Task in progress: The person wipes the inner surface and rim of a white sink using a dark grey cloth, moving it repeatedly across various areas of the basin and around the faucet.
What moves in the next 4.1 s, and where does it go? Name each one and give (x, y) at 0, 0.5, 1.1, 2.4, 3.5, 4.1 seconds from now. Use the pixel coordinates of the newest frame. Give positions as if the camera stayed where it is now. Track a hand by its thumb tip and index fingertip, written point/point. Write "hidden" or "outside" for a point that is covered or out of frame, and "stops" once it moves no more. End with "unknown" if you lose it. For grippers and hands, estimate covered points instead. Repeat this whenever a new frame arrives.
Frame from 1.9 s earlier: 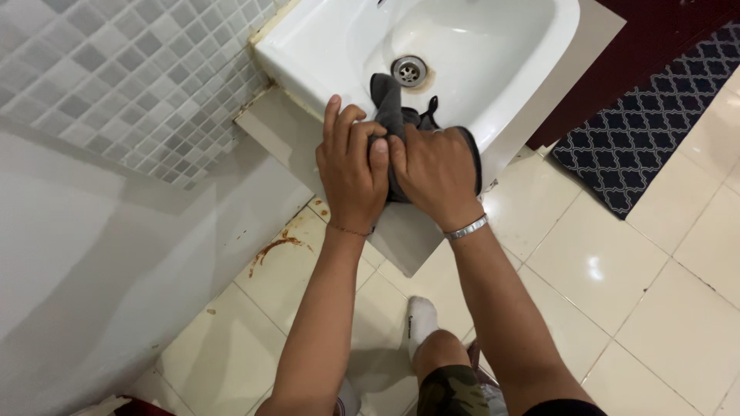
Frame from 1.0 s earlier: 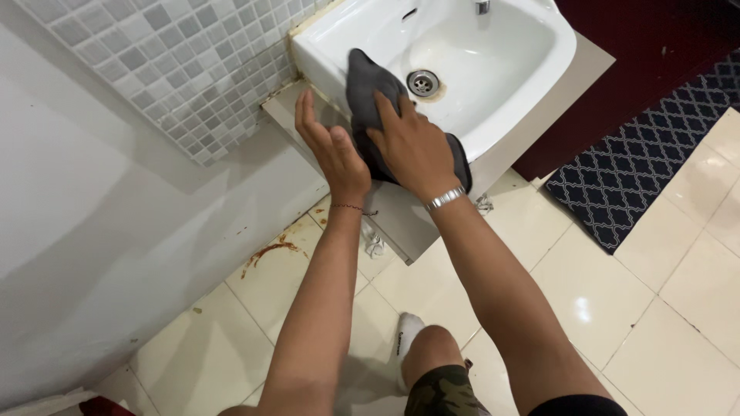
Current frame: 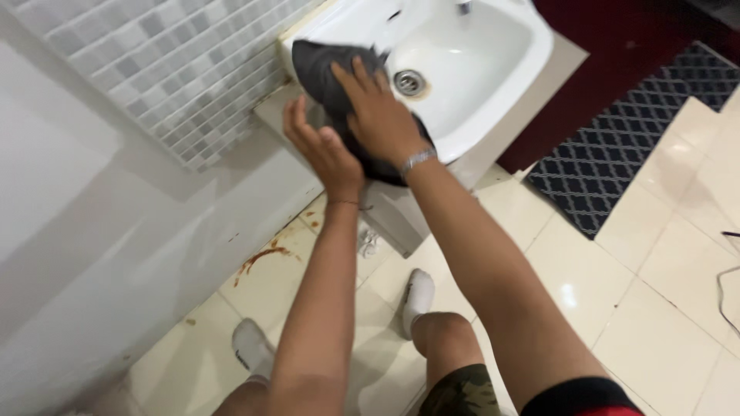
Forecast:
dark grey cloth: (358, 106) (433, 150) (445, 141) (352, 88) (353, 94) (352, 95)
left hand: (322, 127)/(300, 96) (454, 171)/(459, 136) (482, 139)/(464, 108) (340, 60)/(341, 41) (348, 65)/(346, 42) (340, 75)/(346, 55)
right hand: (353, 117)/(336, 61) (504, 144)/(508, 125) (513, 116)/(512, 106) (454, 70)/(437, 94) (458, 76)/(442, 99) (457, 79)/(443, 102)

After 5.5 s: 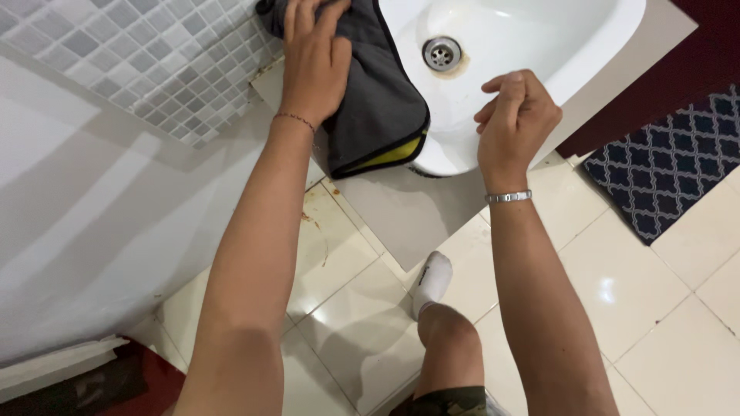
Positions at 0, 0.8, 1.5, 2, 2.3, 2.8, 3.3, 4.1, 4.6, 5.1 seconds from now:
dark grey cloth: (358, 81) (398, 108) (399, 89) (412, 117) (395, 90) (352, 41) (418, 128) (357, 52) (398, 105) (411, 120)
left hand: (336, 37)/(344, 3) (397, 97)/(390, 59) (390, 72)/(391, 30) (438, 123)/(435, 82) (385, 62)/(361, 5) (335, 12)/outside (458, 144)/(447, 100) (331, 5)/outside (394, 78)/(384, 60) (402, 100)/(397, 81)
right hand: (519, 67)/(486, 94) (522, 53)/(491, 80) (535, 46)/(503, 79) (561, 67)/(560, 58) (561, 82)/(601, 67) (546, 76)/(569, 57) (543, 78)/(554, 57) (534, 76)/(578, 54) (543, 71)/(571, 52) (542, 72)/(567, 51)

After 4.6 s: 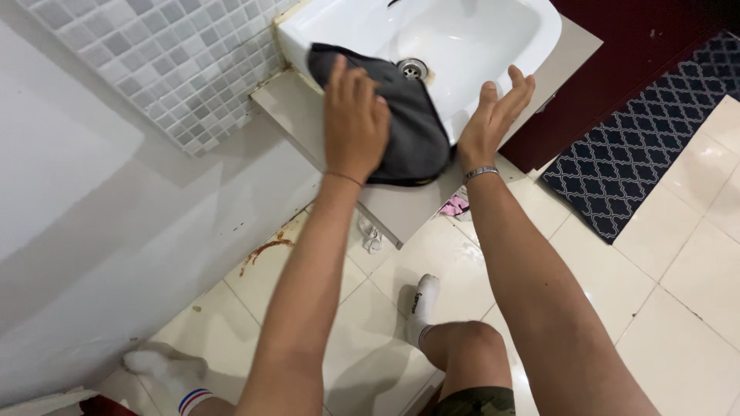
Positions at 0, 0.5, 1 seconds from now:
dark grey cloth: (384, 118) (397, 128) (356, 100)
left hand: (379, 96)/(369, 84) (388, 112)/(382, 98) (333, 64)/(331, 45)

